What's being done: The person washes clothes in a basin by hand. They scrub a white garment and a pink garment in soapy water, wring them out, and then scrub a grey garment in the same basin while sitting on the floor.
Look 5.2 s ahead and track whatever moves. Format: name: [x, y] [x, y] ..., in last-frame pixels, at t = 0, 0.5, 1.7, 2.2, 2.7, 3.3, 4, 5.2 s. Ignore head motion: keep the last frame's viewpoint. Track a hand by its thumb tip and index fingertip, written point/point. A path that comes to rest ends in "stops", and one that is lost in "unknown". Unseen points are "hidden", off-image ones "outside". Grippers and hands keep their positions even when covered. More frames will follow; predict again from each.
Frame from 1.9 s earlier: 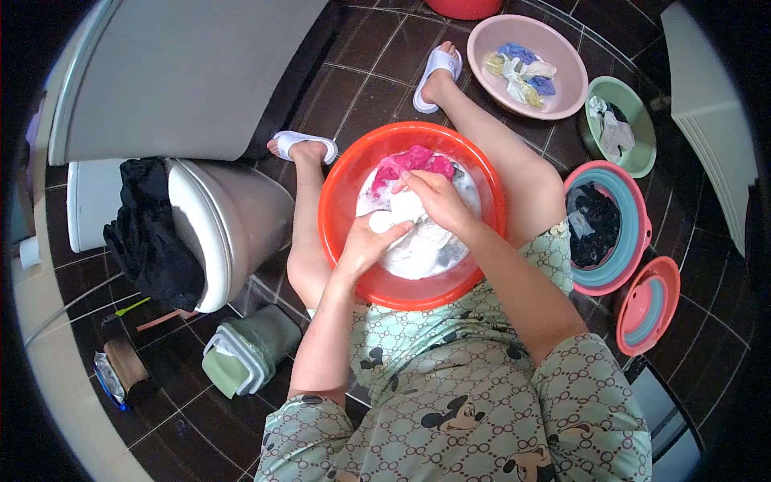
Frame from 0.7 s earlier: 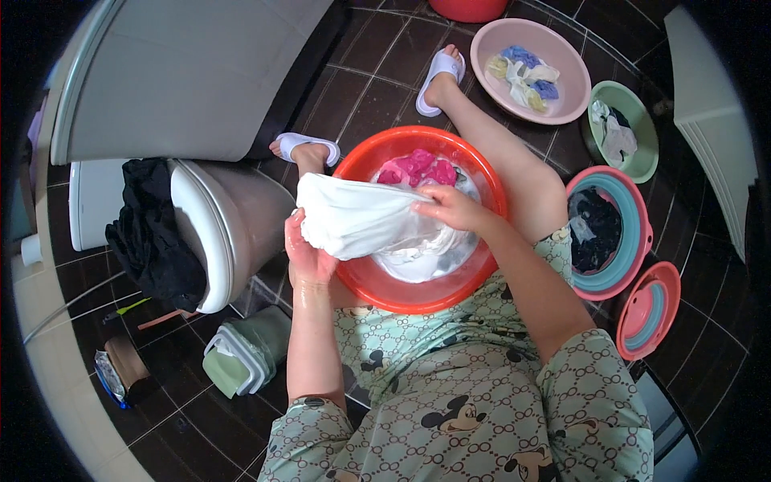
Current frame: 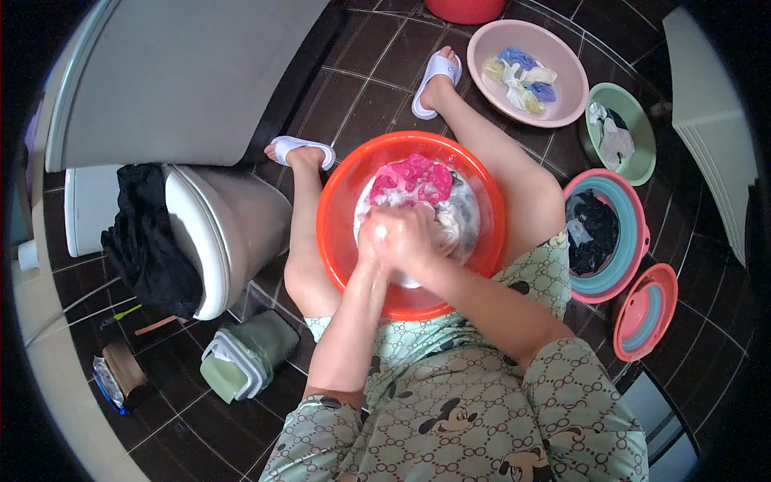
white garment: [434, 229] [414, 240] [406, 240] [419, 248] [443, 227] [415, 237] [427, 228] [443, 230]
left hand: [370, 208]/[389, 203] [386, 209]/[404, 202] [378, 214]/[385, 211] [384, 200]/[402, 199] [389, 204]/[408, 202] [382, 218]/[401, 211] [405, 227]/[403, 206] [398, 217]/[414, 212]
right hand: [370, 224]/[374, 225] [406, 187]/[413, 196] [410, 194]/[407, 194] [389, 208]/[397, 208] [387, 208]/[395, 216] [434, 192]/[431, 212] [432, 210]/[407, 199] [388, 226]/[392, 226]

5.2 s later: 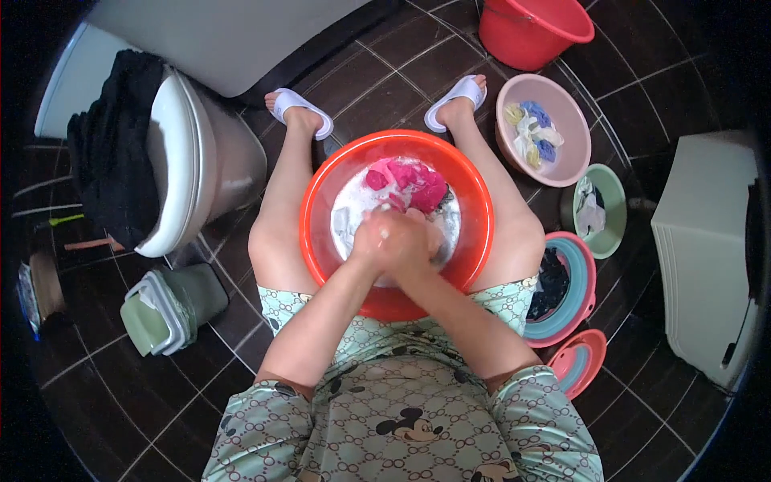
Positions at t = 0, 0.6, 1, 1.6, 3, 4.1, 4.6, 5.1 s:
white garment: [431, 239] [394, 217] [388, 237] [375, 221] [380, 242] [392, 264] [404, 243] [415, 230]
left hand: [390, 211]/[405, 212] [376, 194]/[373, 182] [383, 205]/[379, 192] [374, 193]/[393, 191] [372, 205]/[365, 196] [385, 204]/[403, 204] [391, 200]/[400, 207] [387, 205]/[387, 214]
right hand: [384, 217]/[385, 218] [406, 189]/[409, 168] [399, 204]/[394, 179] [380, 213]/[384, 204] [396, 206]/[394, 189] [399, 216]/[399, 224] [425, 206]/[416, 197] [452, 201]/[445, 201]

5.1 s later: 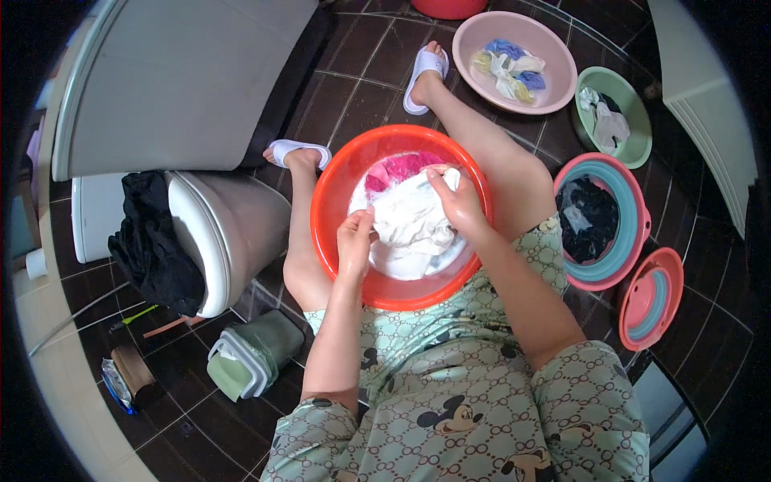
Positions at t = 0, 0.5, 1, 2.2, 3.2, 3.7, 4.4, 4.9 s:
white garment: [410, 219] [431, 229] [409, 248] [414, 242] [410, 246] [406, 260] [394, 224] [388, 231]
left hand: [376, 209]/[382, 216] [379, 207]/[394, 209] [385, 210]/[404, 205] [394, 206]/[392, 211] [376, 197]/[396, 192] [373, 202]/[394, 197] [348, 206]/[353, 201] [354, 207]/[372, 207]
right hand: [428, 179]/[424, 182] [373, 217]/[382, 219] [382, 211]/[388, 215] [407, 186]/[411, 178] [378, 197]/[388, 202] [375, 191]/[387, 200] [413, 194]/[416, 185] [385, 199]/[389, 202]

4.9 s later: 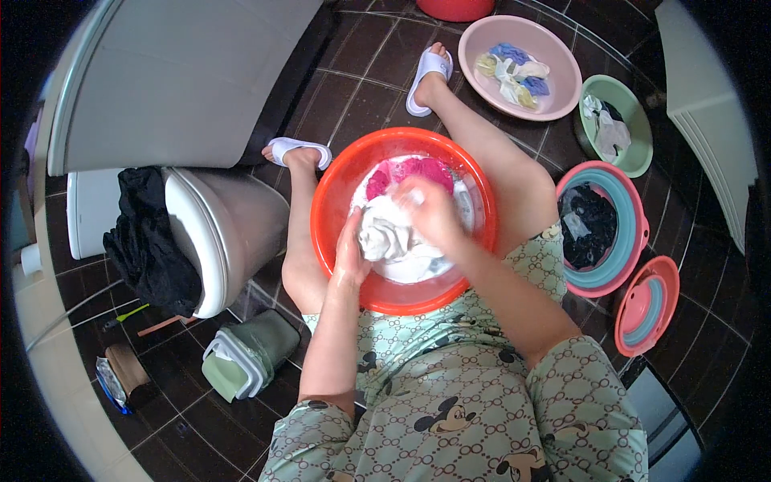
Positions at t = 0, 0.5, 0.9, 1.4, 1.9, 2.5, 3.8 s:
white garment: [392, 234] [429, 223] [403, 242] [398, 239] [404, 201] [407, 215] [409, 236]
left hand: [356, 208]/[374, 208] [369, 210]/[386, 201] [370, 205]/[387, 203] [374, 208]/[376, 197] [382, 224]/[377, 204] [350, 197]/[377, 191] [382, 201]/[399, 197]
right hand: [390, 202]/[393, 205] [356, 233]/[370, 236] [381, 193]/[392, 202] [392, 231]/[398, 207] [402, 193]/[391, 171] [390, 206]/[391, 200] [395, 188]/[404, 184]

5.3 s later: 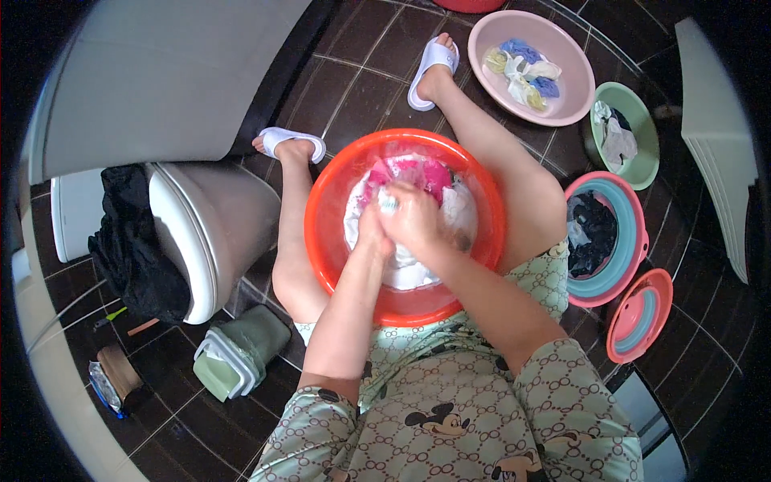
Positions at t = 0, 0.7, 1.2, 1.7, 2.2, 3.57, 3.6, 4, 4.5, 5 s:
white garment: [407, 259] [408, 227] [395, 231] [406, 244] [390, 234] [417, 269] [411, 258] [405, 235] [431, 228] [410, 258]
left hand: [375, 195]/[390, 188] [372, 196]/[399, 193] [357, 210]/[356, 183] [391, 250]/[378, 215] [327, 222]/[341, 214] [380, 218]/[399, 212] [381, 214]/[399, 209] [362, 209]/[369, 205] [370, 218]/[390, 217] [378, 211]/[394, 208]
right hand: [375, 210]/[379, 201] [413, 173]/[427, 164] [403, 230]/[404, 209] [402, 226]/[410, 211] [418, 226]/[412, 212] [385, 220]/[399, 226] [393, 208]/[407, 218] [421, 183]/[418, 200] [364, 244]/[378, 244] [379, 223]/[388, 224]

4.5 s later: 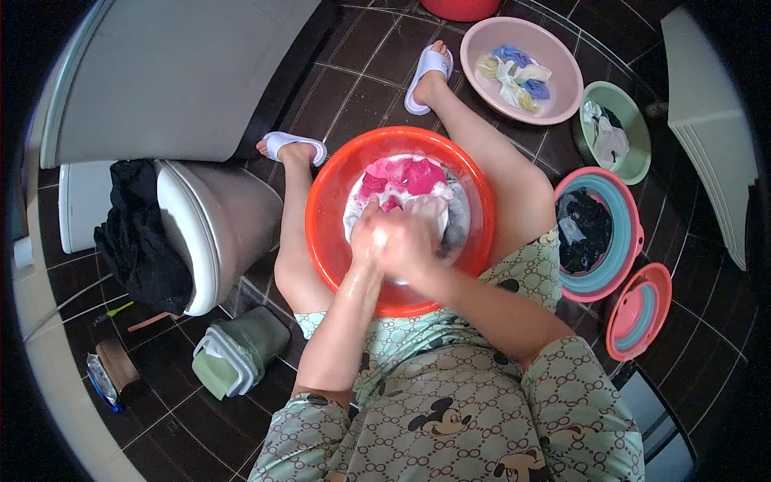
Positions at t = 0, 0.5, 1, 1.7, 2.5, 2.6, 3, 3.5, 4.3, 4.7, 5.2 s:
white garment: [426, 217] [407, 248] [397, 220] [408, 234] [411, 251] [434, 225] [438, 224] [427, 222] [431, 222] [407, 248] [397, 226]
left hand: [369, 207]/[387, 207] [377, 203]/[392, 201] [352, 187]/[367, 183] [384, 198]/[375, 195] [385, 197]/[397, 195] [383, 202]/[395, 197] [383, 203]/[399, 197] [376, 203]/[391, 203] [363, 202]/[380, 200] [378, 203]/[393, 199] [349, 193]/[363, 194]
right hand: [362, 231]/[375, 232] [377, 213]/[385, 214] [390, 173]/[402, 183] [405, 182]/[412, 171] [385, 200]/[392, 202] [377, 220]/[379, 215] [383, 202]/[393, 209] [371, 219]/[379, 221] [355, 233]/[371, 228] [378, 207]/[388, 210] [397, 177]/[406, 183]

